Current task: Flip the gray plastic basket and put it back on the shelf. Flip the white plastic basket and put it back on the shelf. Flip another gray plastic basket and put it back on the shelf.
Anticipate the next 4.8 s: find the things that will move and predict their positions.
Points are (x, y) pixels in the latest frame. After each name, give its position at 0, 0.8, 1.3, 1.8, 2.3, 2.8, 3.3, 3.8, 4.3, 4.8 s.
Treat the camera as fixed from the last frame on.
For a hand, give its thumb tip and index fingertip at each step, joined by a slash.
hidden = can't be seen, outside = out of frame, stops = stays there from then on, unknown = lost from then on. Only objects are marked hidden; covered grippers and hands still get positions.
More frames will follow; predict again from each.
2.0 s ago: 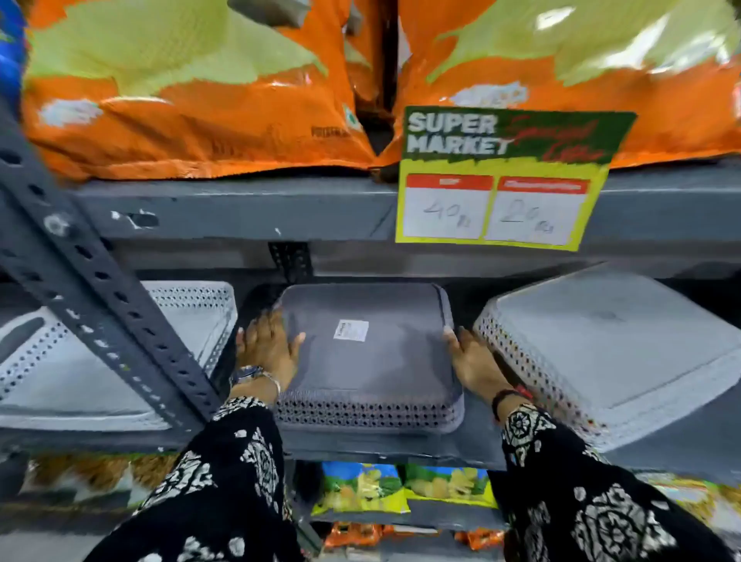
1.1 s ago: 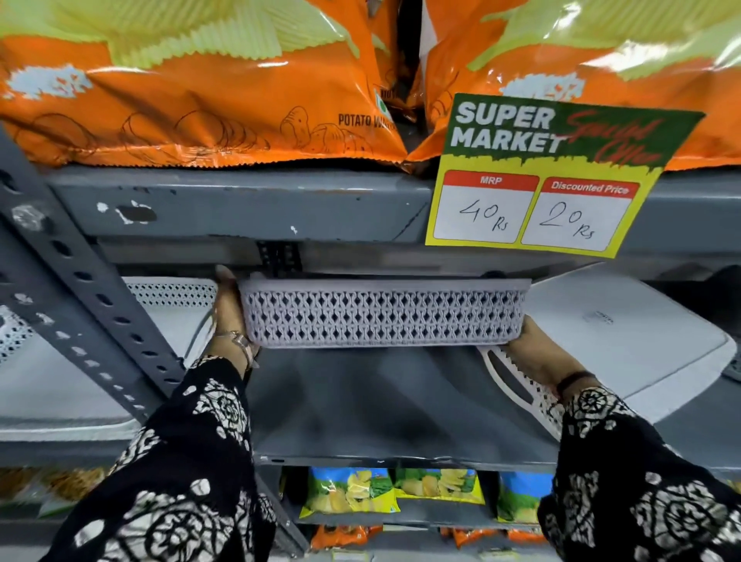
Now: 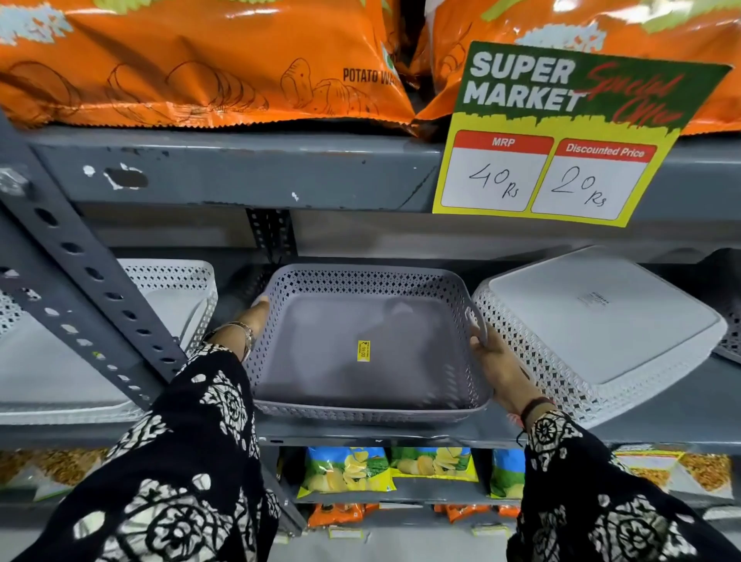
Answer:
gray perforated plastic basket: (366, 344) (400, 342) stops
white perforated plastic basket: (596, 331) (625, 335) (605, 333) (668, 289) (645, 339) (616, 349) stops
gray perforated plastic basket: (727, 304) (727, 304) (727, 304) (727, 304) (727, 304) (727, 304) (727, 304) outside outside outside
left hand: (268, 293)/(261, 318) (496, 277)/(465, 281) (512, 306)/(492, 325) (518, 250)/(545, 260) (529, 268)/(558, 307) (530, 278)/(502, 313) (671, 258)/(614, 259) outside outside/(701, 276) (739, 262)/(703, 292)
right hand: (471, 345)/(461, 329) (700, 273)/(693, 271) (666, 282)/(652, 295) outside/(717, 281) (728, 325)/(716, 327) (708, 328)/(685, 324) outside outside outside outside

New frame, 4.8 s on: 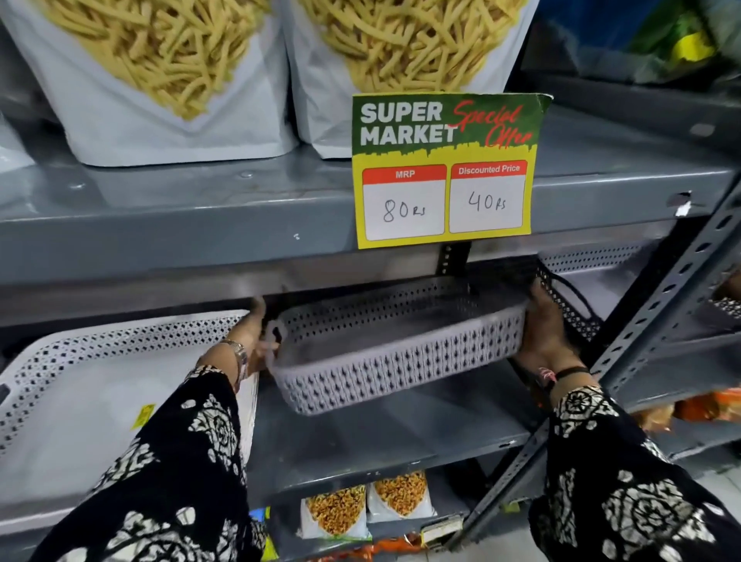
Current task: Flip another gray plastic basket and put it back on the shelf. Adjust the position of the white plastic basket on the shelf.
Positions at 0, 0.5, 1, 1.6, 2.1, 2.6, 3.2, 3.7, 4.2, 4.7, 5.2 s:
white perforated plastic basket: (122, 415) (122, 415) (122, 415) (122, 415) (118, 418) (122, 419) (135, 398) (142, 385) (135, 404) (131, 414) (129, 416)
gray perforated plastic basket: (396, 345) (390, 370) (389, 369) (425, 359) stops
left hand: (260, 293)/(278, 323) (289, 319)/(278, 349) (295, 306)/(275, 314) (32, 392)/(18, 354) outside outside outside outside/(13, 351) outside outside outside
right hand: (529, 275)/(484, 284) (489, 343)/(492, 347) (483, 337)/(491, 322) (236, 366)/(268, 342) (249, 371)/(262, 341) (253, 377)/(259, 339) (271, 370)/(268, 326) (271, 355)/(267, 315) (272, 371)/(267, 331) (271, 379)/(265, 336) (270, 378)/(264, 335)

